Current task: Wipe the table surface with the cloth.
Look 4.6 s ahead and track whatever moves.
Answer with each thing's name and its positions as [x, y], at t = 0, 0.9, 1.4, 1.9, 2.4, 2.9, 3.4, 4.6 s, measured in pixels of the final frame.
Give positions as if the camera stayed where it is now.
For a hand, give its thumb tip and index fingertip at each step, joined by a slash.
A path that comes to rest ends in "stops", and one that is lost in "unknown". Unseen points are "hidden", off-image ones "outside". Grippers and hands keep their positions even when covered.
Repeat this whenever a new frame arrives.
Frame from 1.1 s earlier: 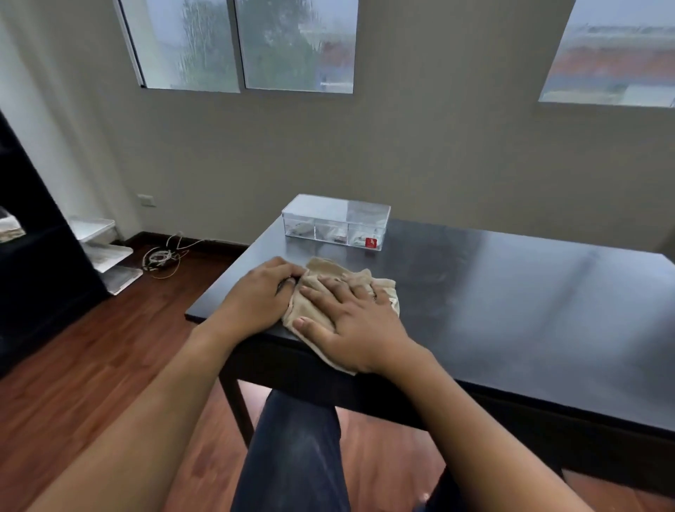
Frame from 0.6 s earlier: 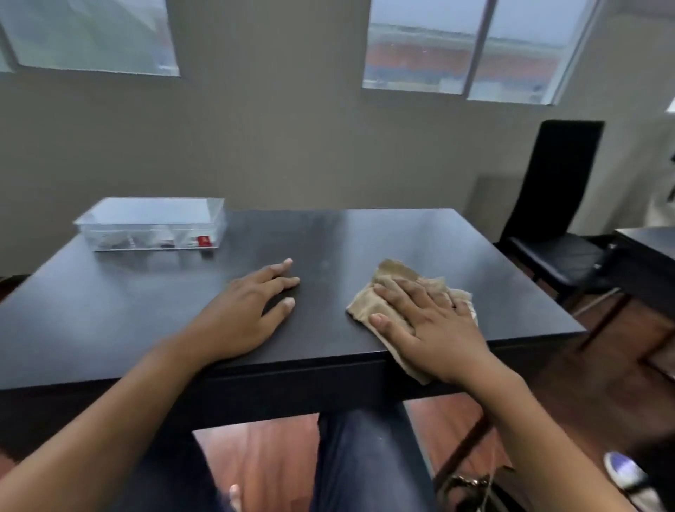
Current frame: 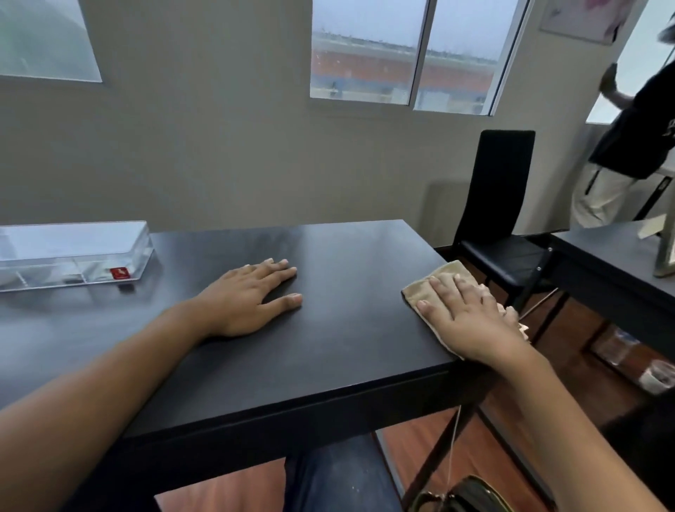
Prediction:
beige cloth: [456, 306] [308, 240] [293, 260] [285, 242] [400, 244] [423, 292] [404, 254] [342, 270]
left hand: [296, 295]/[295, 265] [241, 269]/[232, 249] [230, 271]/[227, 254] [230, 271]/[230, 254] [280, 289]/[283, 271] [279, 287]/[269, 255] [276, 285]/[262, 258] [231, 285]/[237, 264]
right hand: [424, 298]/[435, 277] [275, 237]/[284, 225] [265, 267]/[264, 246] [251, 238]/[260, 224] [366, 238]/[382, 228] [388, 291]/[399, 267] [371, 250]/[389, 236] [307, 283]/[316, 252]

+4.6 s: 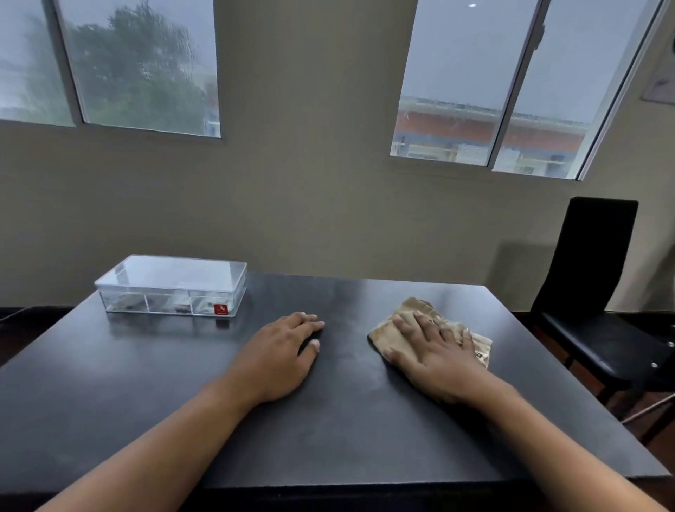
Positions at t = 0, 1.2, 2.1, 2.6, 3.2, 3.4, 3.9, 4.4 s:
beige cloth: [427, 338] [316, 323] [328, 370] [328, 363] [318, 365] [316, 362] [374, 355] [528, 323]
left hand: [318, 337]/[323, 315] [254, 327]/[256, 324] [305, 345]/[297, 334] [287, 324]/[281, 308] [272, 399]/[276, 388] [288, 392]/[296, 370] [326, 329]/[322, 336] [481, 300]/[499, 306]
right hand: [390, 346]/[398, 313] [293, 342]/[288, 308] [353, 325]/[359, 330] [358, 322]/[359, 301] [366, 398]/[357, 382] [337, 397]/[335, 384] [407, 317]/[410, 320] [577, 294]/[561, 290]

